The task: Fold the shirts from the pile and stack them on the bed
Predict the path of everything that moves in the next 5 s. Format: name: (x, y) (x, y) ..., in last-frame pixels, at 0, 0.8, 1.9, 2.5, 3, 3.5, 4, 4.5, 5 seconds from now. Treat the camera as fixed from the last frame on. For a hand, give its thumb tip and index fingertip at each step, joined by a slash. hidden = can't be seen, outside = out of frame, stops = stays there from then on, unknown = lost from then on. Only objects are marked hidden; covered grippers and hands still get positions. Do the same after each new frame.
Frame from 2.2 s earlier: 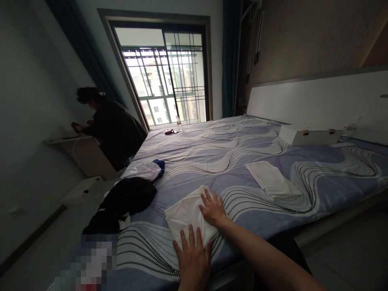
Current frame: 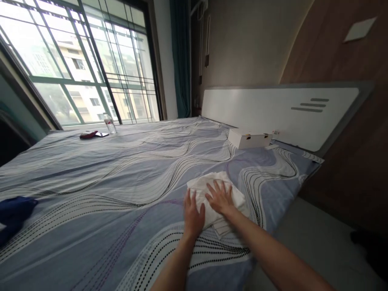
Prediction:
right hand: (209, 192)/(210, 182) (202, 184)/(209, 176) outside outside outside outside/(90, 274) outside outside outside

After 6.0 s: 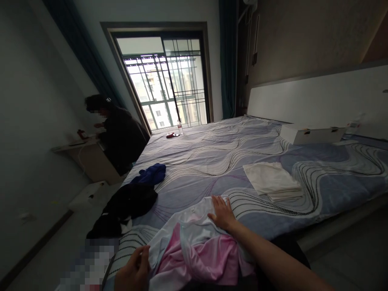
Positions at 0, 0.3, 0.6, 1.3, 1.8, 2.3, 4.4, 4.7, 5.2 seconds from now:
white and pink printed T-shirt: (194, 247) (202, 247) (208, 254) (206, 226) (202, 204) (204, 198) (209, 210) (208, 209) (206, 205)
left hand: (148, 252)/(151, 251) (175, 230)/(174, 232) (167, 244)/(166, 252) (175, 194)/(175, 196) (176, 171)/(175, 173) (177, 162)/(177, 163) (183, 241)/(183, 230) (195, 210)/(194, 200) (190, 191)/(189, 184)
right hand: (212, 215)/(210, 199) (223, 218)/(224, 216) (239, 222)/(245, 222) (226, 184)/(228, 185) (215, 164)/(218, 165) (211, 156)/(211, 154) (223, 227)/(222, 211) (206, 212)/(207, 199) (208, 177)/(210, 171)

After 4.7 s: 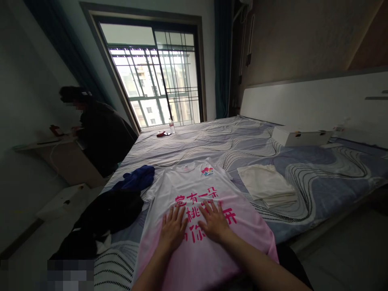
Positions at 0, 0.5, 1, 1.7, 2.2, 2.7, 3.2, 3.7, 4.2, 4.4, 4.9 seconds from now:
white and pink printed T-shirt: (200, 220) (198, 215) (200, 214) (201, 213) (201, 215) (200, 212) (200, 214) (203, 209) (207, 201) (205, 200) (205, 205)
left hand: (186, 220)/(185, 208) (181, 197)/(179, 189) (180, 197)/(179, 188) (180, 197)/(179, 189) (180, 197)/(179, 189) (180, 197)/(179, 188) (180, 197)/(179, 189) (209, 162)/(205, 164) (210, 157)/(206, 158) (215, 160)/(208, 162) (211, 162)/(205, 160)
right hand: (198, 222)/(199, 207) (201, 182)/(203, 175) (215, 166)/(215, 166) (221, 167)/(222, 166) (224, 164)/(225, 164) (225, 162)/(225, 160) (210, 193)/(209, 188) (214, 185)/(216, 182) (213, 182)/(219, 174) (214, 182)/(218, 175) (223, 176)/(221, 178)

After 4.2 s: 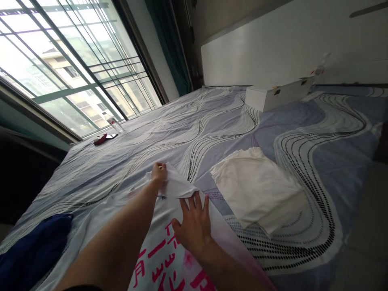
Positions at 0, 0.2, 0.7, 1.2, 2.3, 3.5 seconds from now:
white and pink printed T-shirt: (170, 252) (163, 258) (162, 276) outside (153, 290) (161, 281)
left hand: (167, 162)/(163, 164) (175, 165)/(167, 170) (167, 173)/(160, 171) (117, 244)/(115, 228) unknown
right hand: (171, 218)/(181, 194) (172, 219)/(179, 197) (186, 200)/(184, 204) (178, 215)/(182, 197) stops

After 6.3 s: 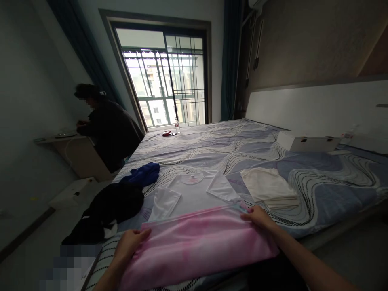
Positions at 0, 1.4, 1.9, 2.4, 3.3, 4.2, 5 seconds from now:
white and pink printed T-shirt: (197, 234) (194, 202) (193, 201) (195, 200) (195, 238) (197, 221) (196, 216)
left hand: (151, 228)/(145, 237) (156, 184)/(154, 193) unknown
right hand: (242, 213)/(246, 216) (226, 171)/(229, 177) (244, 198)/(245, 203) (247, 201)/(248, 198) (249, 236)/(245, 225) (228, 187)/(228, 182) (233, 181)/(235, 179)

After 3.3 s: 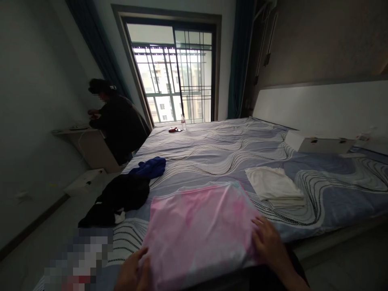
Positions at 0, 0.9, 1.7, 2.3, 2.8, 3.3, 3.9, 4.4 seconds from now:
white and pink printed T-shirt: (199, 230) (200, 216) (200, 210) (200, 220) (202, 229) (202, 226) (198, 223) (198, 220)
right hand: (252, 232)/(249, 222) (232, 185)/(232, 180) (237, 179)/(240, 177) (197, 200)/(196, 190) (227, 189)/(228, 181) (204, 192)/(204, 184) (239, 183)/(241, 180) (239, 181)/(240, 177)

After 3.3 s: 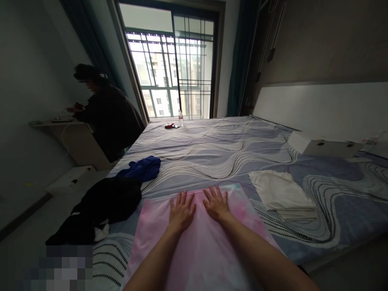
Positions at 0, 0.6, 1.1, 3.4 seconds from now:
white and pink printed T-shirt: (201, 241) (197, 237) (198, 234) (198, 232)
left hand: (193, 205)/(192, 194) (146, 204)/(144, 209) (145, 202)/(143, 204) unknown
right hand: (204, 200)/(205, 189) (243, 189)/(245, 185) (243, 187)/(245, 182) (278, 240)/(270, 236)

